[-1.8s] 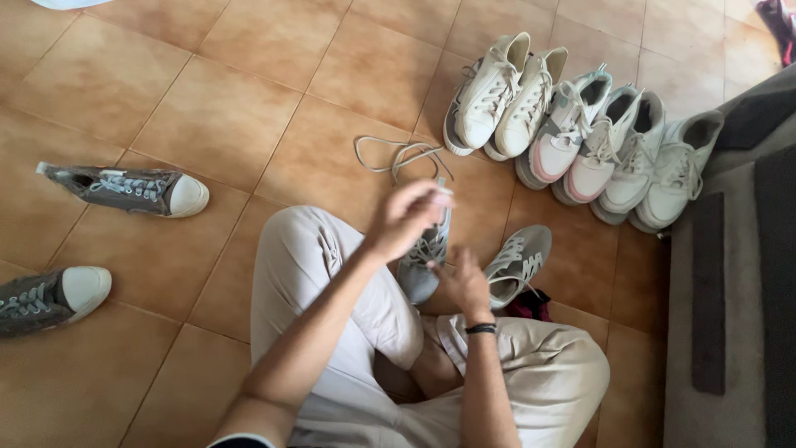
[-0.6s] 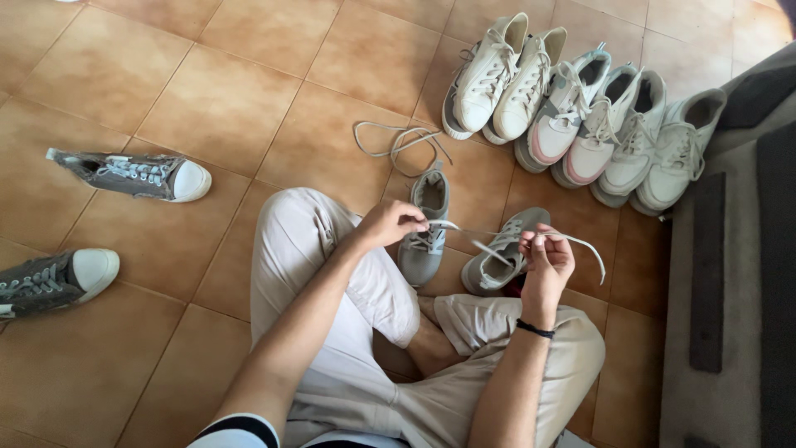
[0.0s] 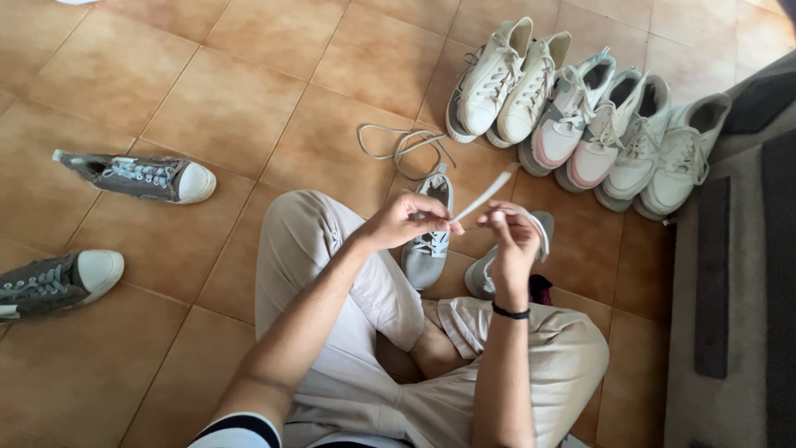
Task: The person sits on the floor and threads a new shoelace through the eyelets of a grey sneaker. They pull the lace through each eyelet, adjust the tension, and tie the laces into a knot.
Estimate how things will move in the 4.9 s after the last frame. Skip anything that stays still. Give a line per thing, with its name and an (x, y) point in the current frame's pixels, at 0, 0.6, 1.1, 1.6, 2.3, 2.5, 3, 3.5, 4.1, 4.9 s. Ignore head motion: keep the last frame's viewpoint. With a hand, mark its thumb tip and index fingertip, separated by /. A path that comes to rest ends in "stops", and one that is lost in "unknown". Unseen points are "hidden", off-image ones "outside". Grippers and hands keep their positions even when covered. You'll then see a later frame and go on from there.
white shoelace: (469, 217) (470, 206) (467, 198) (461, 218) (454, 218) (443, 229) (438, 234) (434, 239) (436, 233) (429, 236)
left hand: (449, 228)/(455, 228) (468, 207)/(466, 204) (464, 200)/(458, 198) (466, 208)/(459, 206) (400, 185)/(393, 187) (351, 185)/(341, 184) (382, 194)/(381, 189) (416, 226)/(420, 224) stops
right hand: (496, 213)/(494, 209) (476, 210)/(473, 209) (472, 215)/(478, 196) (466, 224)/(468, 218) (531, 240)/(526, 235) (565, 267)/(560, 265) (508, 251)/(510, 227) (448, 240)/(450, 237) (460, 239)/(457, 225) (461, 239)/(444, 226)

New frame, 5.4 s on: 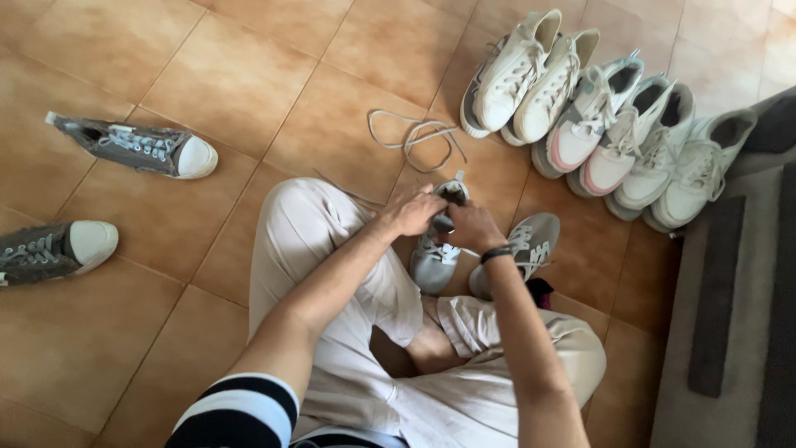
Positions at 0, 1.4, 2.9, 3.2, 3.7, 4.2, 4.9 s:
grey sneaker: (438, 241) (452, 241) (457, 247) stops
white shoelace: (437, 251) (437, 251) (458, 245) (457, 241) (461, 236) (468, 235) (469, 232)
left hand: (429, 217)/(440, 209) (449, 238)/(449, 239) (429, 224)/(429, 222) (425, 223)/(428, 223) (447, 232)/(445, 230) (468, 230)/(468, 232) (465, 225)/(461, 231)
right hand: (436, 240)/(450, 216) (457, 263)/(463, 246) (483, 261)/(484, 258) (484, 259)/(487, 257) (480, 248)/(474, 252) (475, 232)/(467, 231) (477, 230)/(474, 233)

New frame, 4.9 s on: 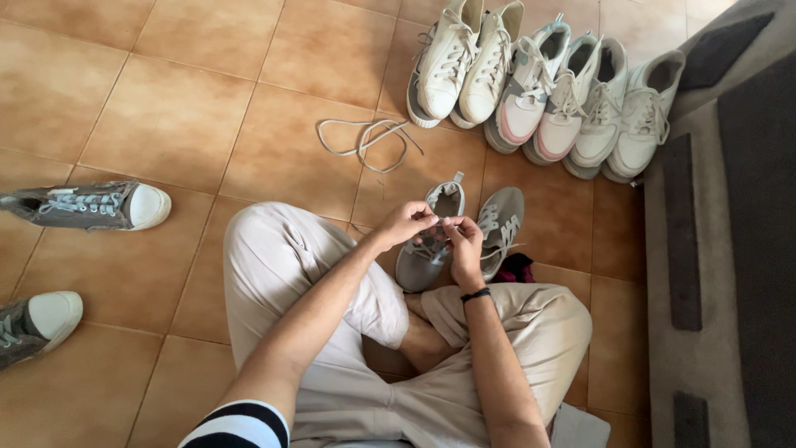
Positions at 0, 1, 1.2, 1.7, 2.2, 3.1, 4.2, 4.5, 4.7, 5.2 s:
left hand: (435, 218)/(432, 224) (433, 217)/(426, 213) (430, 213)/(421, 213) (428, 219)/(427, 217) (437, 220)/(428, 217) (411, 213)/(402, 213) (389, 203)/(389, 207) (400, 209)/(404, 207) (412, 220)/(408, 216) (397, 205)/(395, 213)
right hand: (447, 220)/(445, 224) (434, 224)/(448, 217) (435, 227)/(451, 213) (441, 227)/(437, 218) (429, 236)/(438, 227) (464, 249)/(464, 247) (462, 248)/(471, 228) (463, 245)/(468, 239) (466, 240)/(468, 237) (474, 246)/(475, 239)

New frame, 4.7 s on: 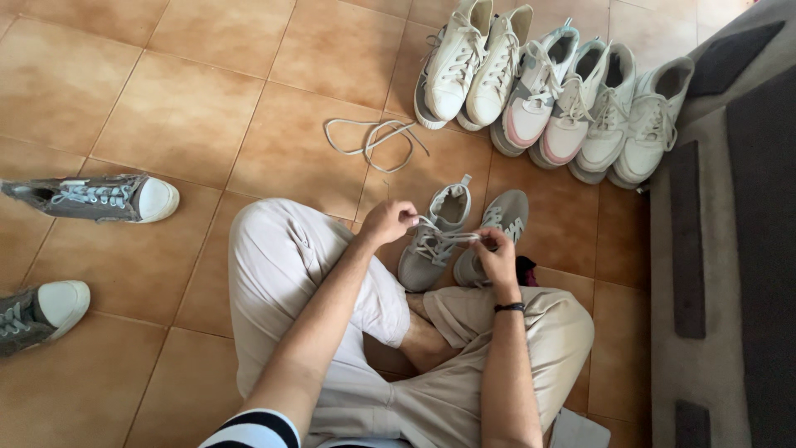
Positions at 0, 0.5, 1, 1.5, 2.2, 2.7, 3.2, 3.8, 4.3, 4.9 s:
grey sneaker: (434, 238) (434, 238) (434, 238) (431, 230) (433, 196) (477, 138) (501, 35) (494, 48) (508, 61) (508, 61)
grey sneaker: (501, 227) (501, 227) (501, 227) (501, 227) (501, 227) (501, 227) (501, 227) (501, 227) (501, 227) (440, 225)
white shoelace: (440, 234) (436, 230) (436, 220) (436, 220) (436, 220) (485, 162) (506, 50) (500, 54) (505, 65) (505, 65)
left hand: (417, 219)/(414, 216) (403, 204)/(401, 212) (398, 220)/(399, 213) (409, 252)/(412, 244) (407, 226)/(410, 220) (415, 200)/(423, 199) (419, 199)/(424, 200) (417, 202)/(424, 205) (420, 219)/(428, 217) (427, 238)/(413, 202)
right hand: (471, 240)/(473, 237) (479, 247)/(480, 239) (498, 242)/(492, 232) (445, 260)/(448, 256) (408, 247)/(448, 218) (462, 181)/(494, 160) (475, 73)/(518, 50) (466, 103)/(502, 62) (508, 233)/(519, 225) (475, 247)/(477, 226)

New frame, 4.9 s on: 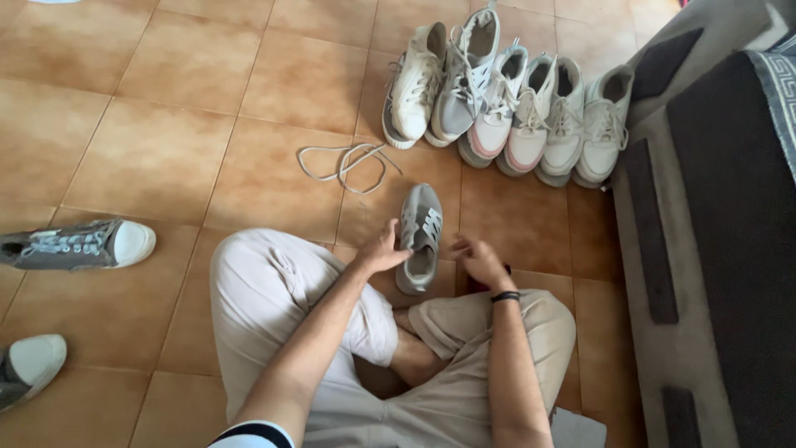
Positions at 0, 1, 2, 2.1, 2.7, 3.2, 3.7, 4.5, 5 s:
grey sneaker: (419, 238) (413, 248) (421, 247) (425, 253) (444, 249) (453, 246) (441, 239) (435, 272) (426, 267)
black and pink cloth: (479, 280) (455, 263) (457, 228) (457, 231) (477, 231) (443, 273) (451, 301) (534, 251) (484, 279)
left hand: (409, 252)/(393, 219) (400, 271)/(398, 262) (408, 254)/(414, 246) (410, 242)/(422, 234) (414, 233)/(449, 229) (416, 236)/(465, 246) (431, 233)/(461, 237) (467, 289)/(474, 275) (448, 254)/(456, 253)
right hand: (457, 257)/(456, 236) (456, 270)/(460, 250) (448, 218)/(451, 212) (449, 221)/(451, 215) (471, 227)/(472, 229) (453, 279)/(445, 272) (452, 294)/(450, 290) (521, 242)/(524, 242) (495, 241)/(491, 235)

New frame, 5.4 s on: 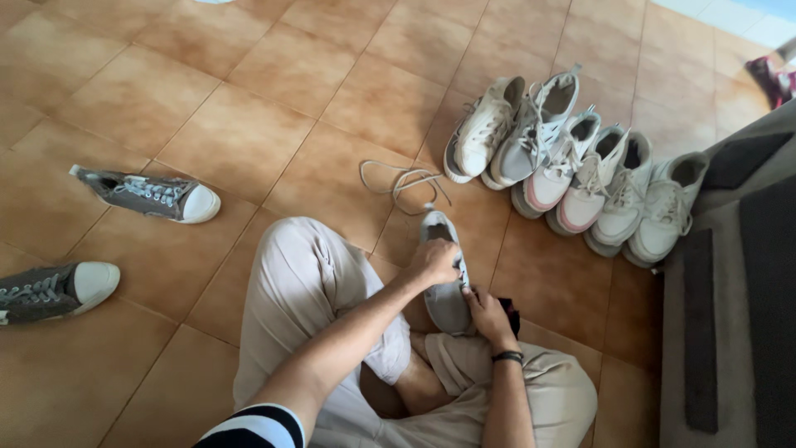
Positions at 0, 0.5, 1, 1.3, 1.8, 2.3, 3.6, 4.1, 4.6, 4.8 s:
white shoelace: (404, 184) (404, 184) (410, 194) (426, 249) (422, 318) (428, 410) (435, 347) (444, 325) (439, 322) (455, 305)
left hand: (456, 276)/(451, 261) (455, 238)/(466, 228) (422, 237)/(420, 230) (426, 291)/(430, 289) (410, 314)/(409, 312) (382, 375)/(376, 375) (294, 297)/(293, 312) (281, 246)/(283, 250) (266, 221)/(269, 228) (253, 203)/(256, 211)
right hand: (465, 289)/(468, 287) (449, 294)/(472, 283) (470, 283)/(481, 271) (440, 298)/(449, 273) (441, 320)/(442, 321) (505, 439)/(502, 440) unknown

